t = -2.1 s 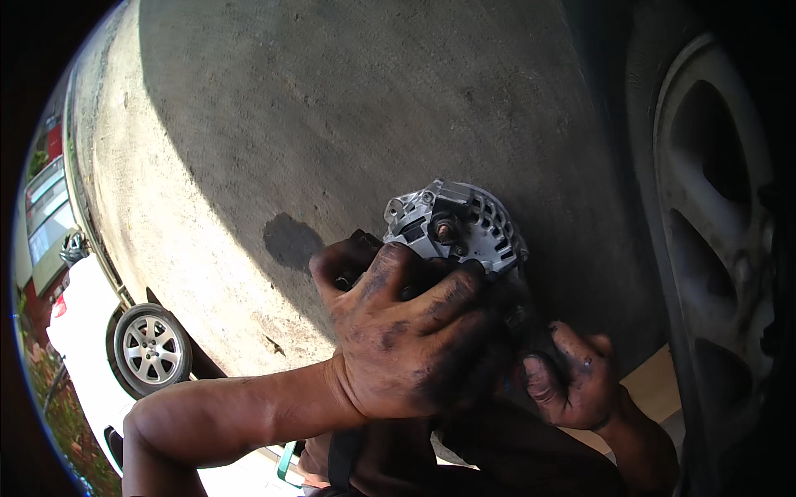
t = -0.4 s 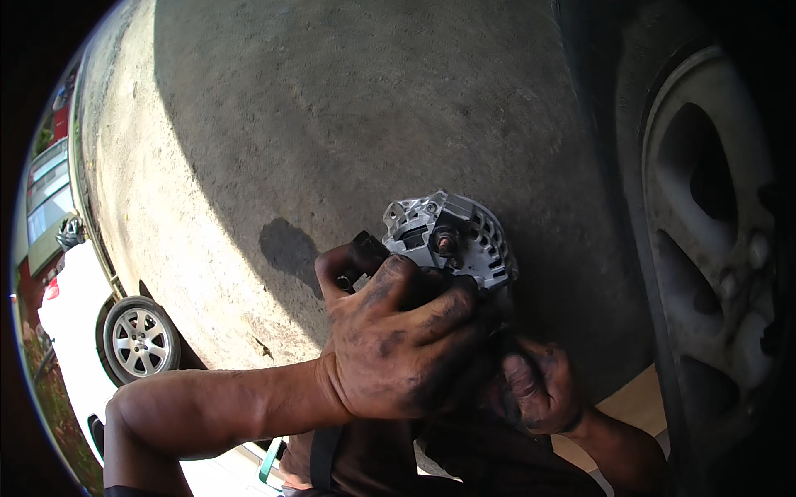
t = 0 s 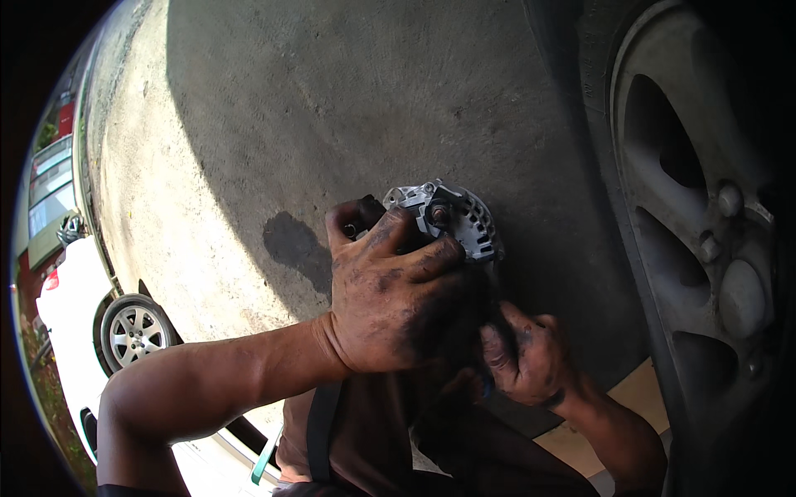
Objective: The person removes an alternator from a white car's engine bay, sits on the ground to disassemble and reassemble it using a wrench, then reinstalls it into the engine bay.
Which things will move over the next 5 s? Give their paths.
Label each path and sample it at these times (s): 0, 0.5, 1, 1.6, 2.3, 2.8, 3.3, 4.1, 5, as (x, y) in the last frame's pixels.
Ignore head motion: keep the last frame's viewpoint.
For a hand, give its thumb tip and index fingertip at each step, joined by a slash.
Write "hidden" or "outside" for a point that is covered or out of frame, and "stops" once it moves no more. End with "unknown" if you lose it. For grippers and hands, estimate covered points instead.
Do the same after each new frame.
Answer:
silver alternator with black vacuum pump: (438, 231) (453, 230) (443, 234) (441, 233) (436, 233) (440, 229) (455, 230) (452, 221) (440, 228)
bent black rubber hose: (495, 311) (529, 429) (502, 327) hidden hidden (492, 326) (542, 410) (512, 311) (505, 335)
greasy red rag: (483, 360) (505, 370) (479, 366) (485, 358) (490, 339) (485, 344) (543, 369) (512, 335) (507, 369)
left hand: (456, 329)/(470, 285) (465, 305)/(471, 280) (460, 312)/(465, 281) (461, 336)/(473, 293) (461, 333)/(472, 286) (449, 316)/(466, 279) (459, 300)/(468, 276) (467, 292)/(461, 270) (459, 316)/(475, 268)
right hand: (479, 332)/(488, 324) (524, 350)/(509, 333) (479, 344)/(485, 320) (483, 355)/(489, 323) (476, 349)/(482, 330) (468, 346)/(482, 320) (558, 348)/(542, 343) (487, 342)/(518, 298) (486, 350)/(486, 334)

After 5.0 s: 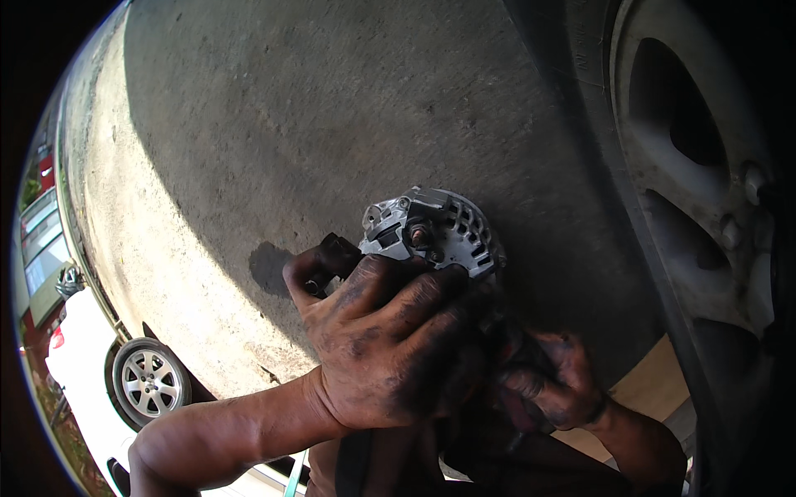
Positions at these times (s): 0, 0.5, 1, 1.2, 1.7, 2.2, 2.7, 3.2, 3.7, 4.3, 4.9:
silver alternator with black vacuum pump: (428, 245) (427, 242) (427, 243) (430, 248) (444, 259) (466, 274) (421, 297) stops
bent black rubber hose: (515, 348) (514, 343) (514, 338) (514, 336) (533, 396) (575, 320) (575, 320) (575, 320) (419, 338) (393, 368) (404, 384)
greasy red rag: (520, 395) (514, 356) (513, 365) (515, 388) outside (609, 388) (564, 388) (526, 398) (537, 401) (560, 407) (560, 407)
left hand: (461, 347)/(472, 294) (469, 352)/(476, 304) (461, 346)/(474, 299) (463, 348)/(466, 298) (475, 313)/(467, 279) (473, 300)/(470, 266) (474, 305)/(457, 173) (463, 311)/(456, 154) (424, 408)/(401, 390) (407, 407)/(406, 400) (408, 385)/(418, 376)
right hand: (495, 380)/(494, 358) (489, 385)/(499, 352) (487, 380)/(488, 352) (485, 372)/(487, 343) (540, 332)/(528, 339) (627, 330)/(620, 322) (564, 330)/(576, 317) (530, 335)/(552, 317) (533, 328)/(552, 314) (531, 313)/(555, 296) (422, 377)/(404, 354)

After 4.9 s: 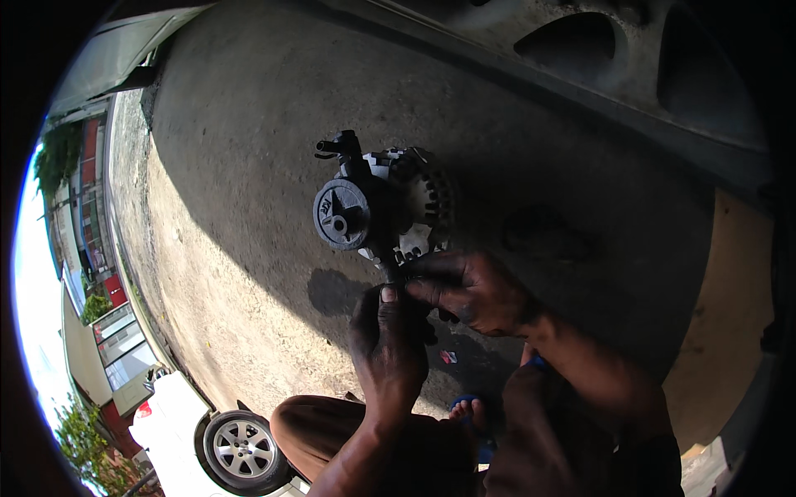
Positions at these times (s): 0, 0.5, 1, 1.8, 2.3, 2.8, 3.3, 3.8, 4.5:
bent black rubber hose: (400, 304) (394, 297) (415, 345) (414, 343) (414, 343) (414, 343) (414, 343) (430, 337) (426, 337)
stubby black-handled screwdriver: hidden hidden hidden hidden hidden hidden hidden (472, 240) (454, 246)
left hand: (386, 285)/(416, 299) (374, 276)/(407, 288) (381, 275)/(406, 275) (277, 443)/(292, 429) outside outside (378, 351)/(371, 328) (394, 259)/(426, 261) (391, 261)/(423, 258)
right hand: (409, 288)/(401, 284) (407, 277)/(402, 271) (490, 259)/(482, 242) unknown

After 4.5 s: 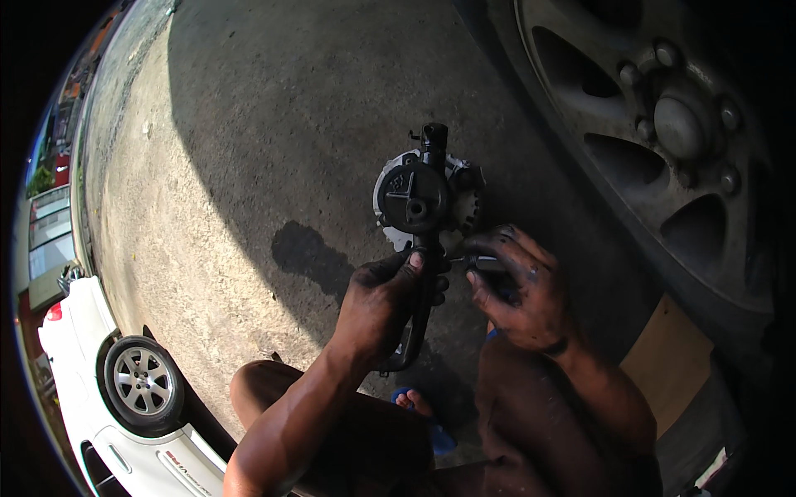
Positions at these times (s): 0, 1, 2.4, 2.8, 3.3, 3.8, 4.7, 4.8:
silver alternator with black vacuum pump: (424, 196) (424, 196) (424, 196) (424, 196) (424, 196) (412, 212) (417, 205) (425, 197)
bent black rubber hose: (417, 328) (421, 328) (418, 331) (417, 331) (349, 363) (376, 346) (365, 348) (363, 345)
stubby black-handled screwdriver: (485, 263) (473, 264) (479, 260) (480, 259) (515, 253) (395, 138) (421, 139) (502, 167)
left hand: (421, 253)/(438, 258) (416, 252)/(440, 259) (415, 252)/(437, 256) (414, 248)/(439, 258) (425, 264)/(429, 272) (439, 264)/(435, 275) (447, 272)/(425, 274) (447, 270)/(431, 273)
right hand: (472, 280)/(475, 242) (475, 278)/(460, 234) (477, 256)/(468, 230) (481, 260)/(473, 229) (529, 244)/(513, 234) (364, 138)/(375, 129) (381, 126)/(393, 124) (487, 115)/(485, 108)

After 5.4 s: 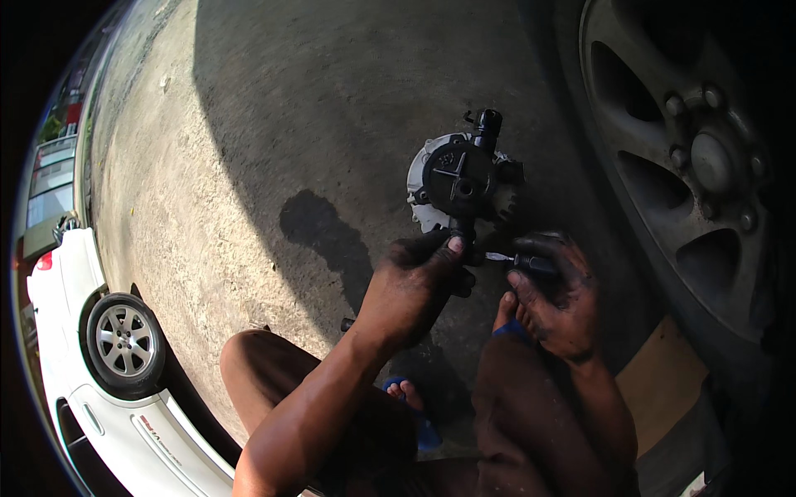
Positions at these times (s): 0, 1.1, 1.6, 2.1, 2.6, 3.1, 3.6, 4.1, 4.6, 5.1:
bent black rubber hose: (351, 326) (356, 338) (357, 338) (361, 337) (360, 336) (368, 344) hidden hidden hidden hidden
stubby black-handled screwdriver: (529, 263) (518, 255) (511, 253) (513, 254) (504, 249) (519, 272) hidden hidden hidden hidden
left hand: (461, 235)/(468, 245) (460, 246)/(456, 261) (457, 238)/(462, 260) (455, 235)/(461, 271) (456, 233)/(461, 273) (465, 240)/(474, 260) (470, 244)/(472, 241) (472, 247)/(472, 248) (468, 245)/(469, 243) (467, 241)/(466, 241)
right hand: (514, 275)/(521, 249) (508, 268)/(509, 240) (499, 265)/(499, 235) (503, 252)/(505, 229) (506, 248)/(500, 228) (511, 238)/(498, 223) (505, 255)/(498, 235) (493, 258)/(489, 235) (494, 263)/(491, 242) (483, 263)/(481, 236)

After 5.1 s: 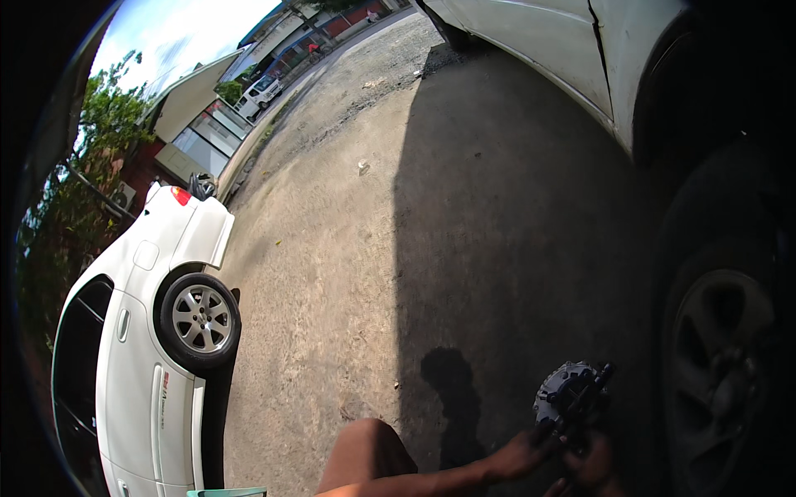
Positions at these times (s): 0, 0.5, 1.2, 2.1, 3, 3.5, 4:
bent black rubber hose: hidden (499, 475) (507, 475) (471, 456) (473, 460) (465, 450) (461, 447)
greasy red rag: hidden hidden (583, 468) (575, 451) (555, 468) (558, 446) (554, 478)
stubby black-handled screwdriver: hidden (564, 459) (573, 462) (570, 443) (569, 440) (562, 438) hidden
left hand: (559, 432)/(555, 432) (558, 446)/(554, 438) (562, 445)/(551, 452) (547, 418)/(549, 433) (549, 424)/(540, 443) (548, 417)/(544, 439) (551, 419)/(543, 437)
right hand: (561, 449)/(567, 432) (553, 467)/(570, 439) (581, 463)/(584, 455) (561, 460)/(581, 435) (557, 445)/(558, 436) (556, 456)/(567, 435) (551, 442)/(550, 436)

